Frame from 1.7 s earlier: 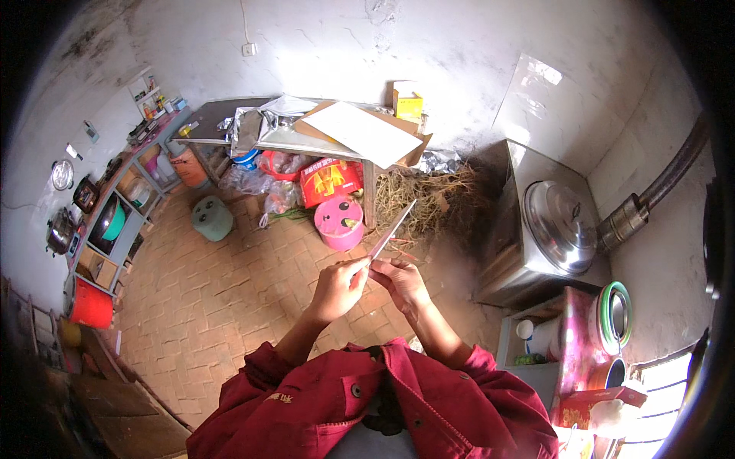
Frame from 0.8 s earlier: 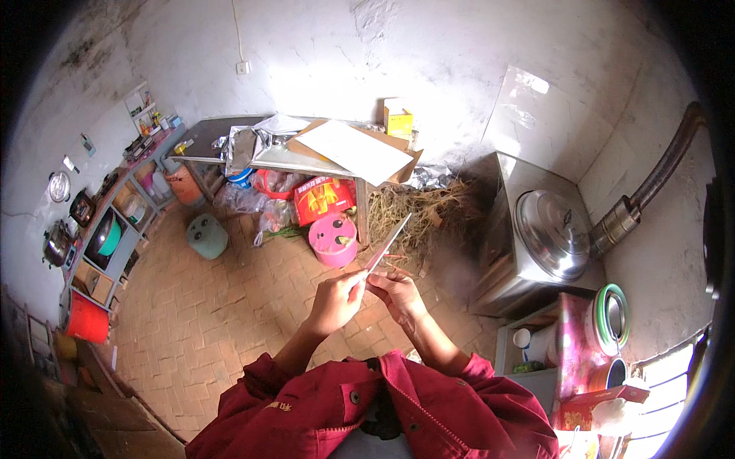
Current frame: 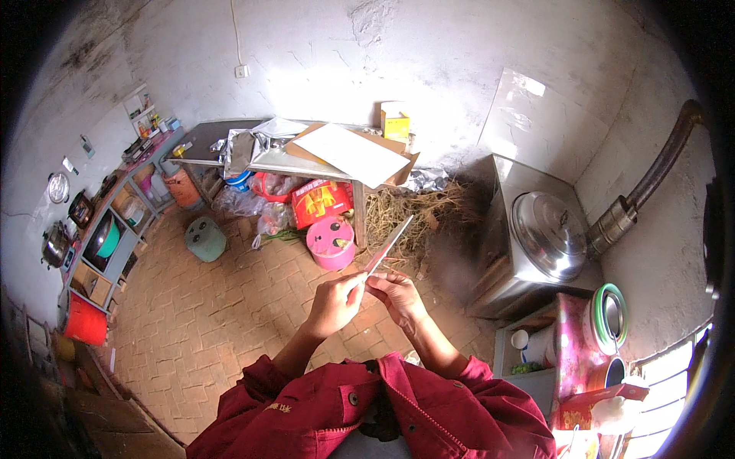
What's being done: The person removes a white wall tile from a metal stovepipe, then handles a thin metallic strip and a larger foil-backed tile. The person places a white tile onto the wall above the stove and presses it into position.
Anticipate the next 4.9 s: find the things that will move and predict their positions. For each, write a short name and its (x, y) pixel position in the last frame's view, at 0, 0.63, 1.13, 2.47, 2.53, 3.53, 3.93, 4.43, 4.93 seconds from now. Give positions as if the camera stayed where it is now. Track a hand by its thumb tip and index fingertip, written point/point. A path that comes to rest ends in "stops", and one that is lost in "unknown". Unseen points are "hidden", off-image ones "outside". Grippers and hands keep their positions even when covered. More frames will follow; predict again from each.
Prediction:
foil-backed wall tile: (386, 249) (392, 249) (392, 249) (411, 255) (410, 256) (412, 245) (422, 249) (421, 260) (421, 227)
left hand: (361, 284)/(365, 273) (367, 282)/(370, 273) (369, 281)/(371, 273) (393, 262)/(395, 255) (392, 263)/(395, 254) (386, 259)/(392, 251) (394, 265)/(400, 257) (391, 271)/(398, 263) (394, 230)/(399, 225)
right hand: (373, 278)/(370, 276) (378, 277)/(376, 275) (380, 278)/(377, 272) (401, 265)/(397, 262) (399, 265)/(395, 263) (395, 258)/(390, 257) (403, 264)/(398, 264) (404, 270)/(399, 269) (398, 232)/(395, 233)

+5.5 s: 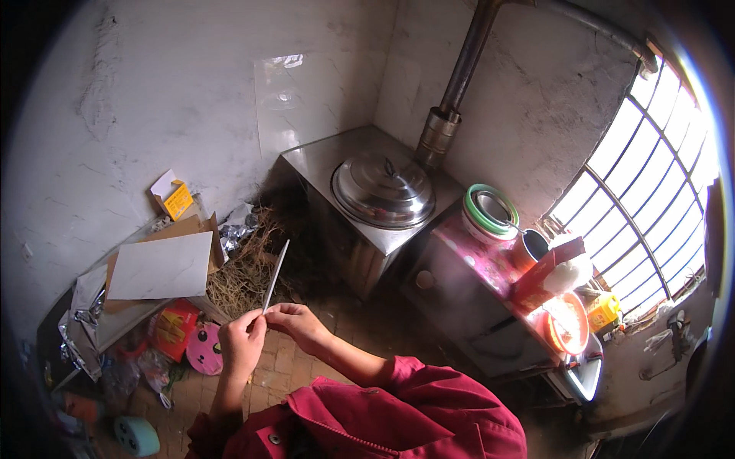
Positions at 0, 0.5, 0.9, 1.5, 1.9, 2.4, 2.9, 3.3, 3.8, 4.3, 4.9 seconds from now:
foil-backed wall tile: (273, 285) (260, 308) (246, 337) (238, 348) (230, 355) (218, 376) (202, 388) (204, 377) (188, 350) (153, 366) (168, 373)
left hand: (261, 317)/(260, 311) (240, 334)/(245, 327) (222, 364)/(225, 356) (214, 378)/(217, 369) (206, 381)/(211, 371) (197, 386)/(202, 377) (185, 356)/(201, 347) (177, 346)/(201, 342) (183, 386)/(179, 364) (154, 377)/(139, 355) (170, 384)/(157, 365)
right hand: (268, 312)/(264, 313) (255, 330)/(251, 328) (241, 361)/(238, 358) (235, 369)/(231, 366) (226, 377)/(224, 373) (218, 382)/(216, 378) (184, 419)/(202, 364) (188, 404)/(168, 374) (184, 377)/(179, 368) (152, 382)/(153, 376) (169, 392)/(169, 387)

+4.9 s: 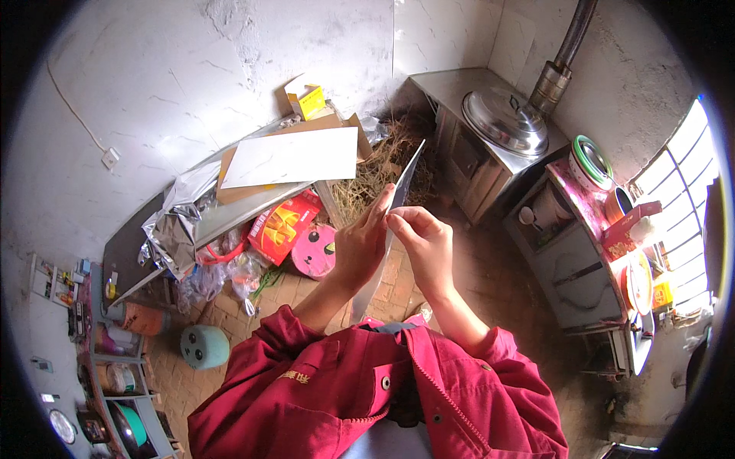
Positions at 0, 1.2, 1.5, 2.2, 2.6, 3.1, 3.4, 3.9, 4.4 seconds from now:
foil-backed wall tile: (397, 199) (404, 246) (394, 244) (386, 210) (388, 211) (384, 215) (383, 215) (384, 216) (391, 216)
left hand: (385, 218)/(389, 187) (382, 223)/(383, 216) (377, 217)/(381, 213) (375, 215)/(378, 214) (376, 221)/(376, 220) (375, 224)/(375, 217) (376, 225)/(375, 217) (377, 224)/(377, 218) (382, 230)/(380, 223)

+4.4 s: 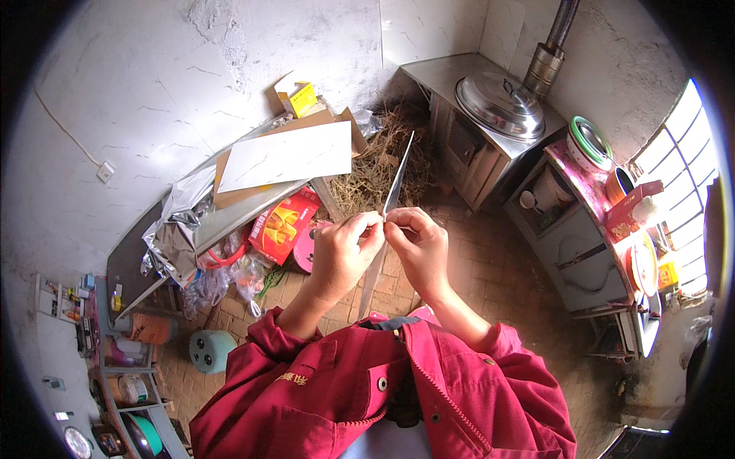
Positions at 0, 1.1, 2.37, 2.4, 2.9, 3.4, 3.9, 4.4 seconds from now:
foil-backed wall tile: (386, 211) (388, 213) (378, 210) (377, 210) (380, 208) (382, 209) (380, 229) (392, 241)
silver backing film: hidden hidden hidden hidden hidden hidden (383, 230) (398, 236)
left hand: (377, 226)/(376, 219) (377, 229)/(375, 221) (371, 224)/(368, 218) (371, 225)/(368, 218) (371, 226)/(369, 220) (371, 229)/(368, 222) (362, 224)/(364, 223) (366, 223)/(372, 222)
right hand: (389, 226)/(388, 222) (391, 229)/(390, 226) (383, 223)/(380, 222) (382, 224)/(380, 223) (383, 227)/(381, 225) (384, 231)/(382, 229) (392, 230)/(391, 233) (415, 221)/(402, 225)

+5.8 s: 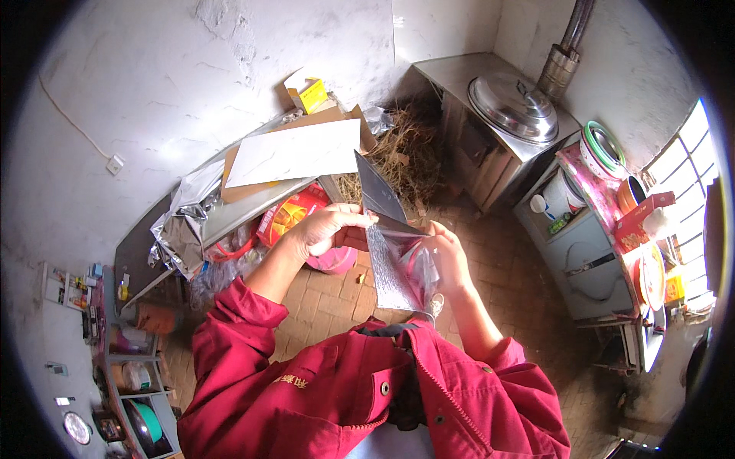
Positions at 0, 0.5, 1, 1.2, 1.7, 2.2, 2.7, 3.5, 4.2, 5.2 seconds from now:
foil-backed wall tile: (387, 241) (389, 241) (367, 234) (362, 228) (321, 219) (305, 212) (268, 202) (236, 252) (215, 197) (184, 146)
silver backing film: (410, 243) (400, 243) (393, 216) (391, 218) (376, 198) (383, 196) (398, 187) (419, 211) (418, 192) (364, 170)
left hand: (369, 218)/(377, 220) (374, 221)/(379, 227) (343, 212)/(350, 216) (335, 213)/(341, 217) (276, 222)/(281, 221) (231, 215)/(234, 219) (159, 216)/(166, 223) (89, 263)/(97, 263) (58, 206)/(73, 195) (46, 133)/(52, 122)
right hand: (424, 237)/(430, 243) (377, 231)/(382, 223) (394, 201)/(395, 208) (394, 199)/(393, 204) (390, 178)/(387, 186) (409, 174)/(411, 184) (448, 168)/(451, 177) (494, 180)/(492, 188) (502, 200)/(509, 196) (403, 190)/(385, 196)

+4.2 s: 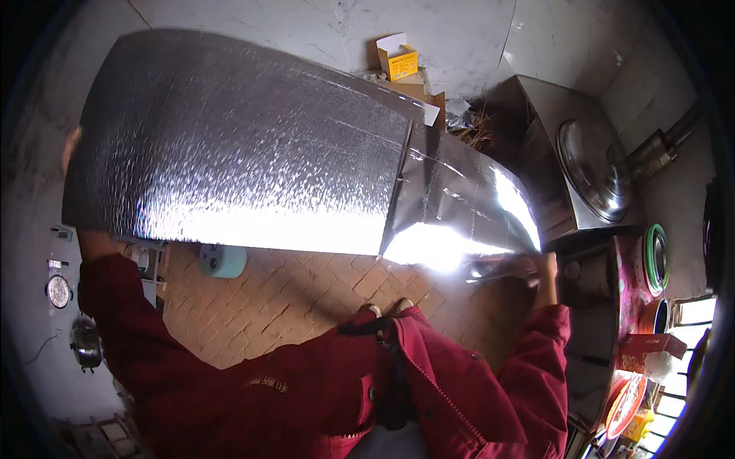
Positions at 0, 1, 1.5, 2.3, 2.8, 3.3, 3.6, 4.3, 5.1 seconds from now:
foil-backed wall tile: (247, 149) (228, 89) (243, 109) (320, 156) (358, 209) (384, 236) (384, 258) (385, 273) (390, 286)
silver backing film: (462, 207) (412, 170) (422, 181) (421, 210) (444, 235) (448, 253) (446, 272) (459, 255) (456, 286)
left hand: (84, 128)/(101, 119) (81, 59)/(90, 47) (87, 61)/(96, 51) (369, 242)/(382, 234) (379, 253)/(390, 255) (385, 260)/(395, 266) (386, 266)/(396, 277) (386, 283)/(392, 293) (347, 270)/(349, 281)
right hand: (536, 254)/(545, 253) (443, 208)/(423, 205) (430, 202)/(419, 200) (415, 230)/(411, 230) (425, 251)/(425, 248) (430, 268)/(426, 282) (463, 265)/(465, 291) (421, 295)/(421, 310) (492, 293)/(492, 295)

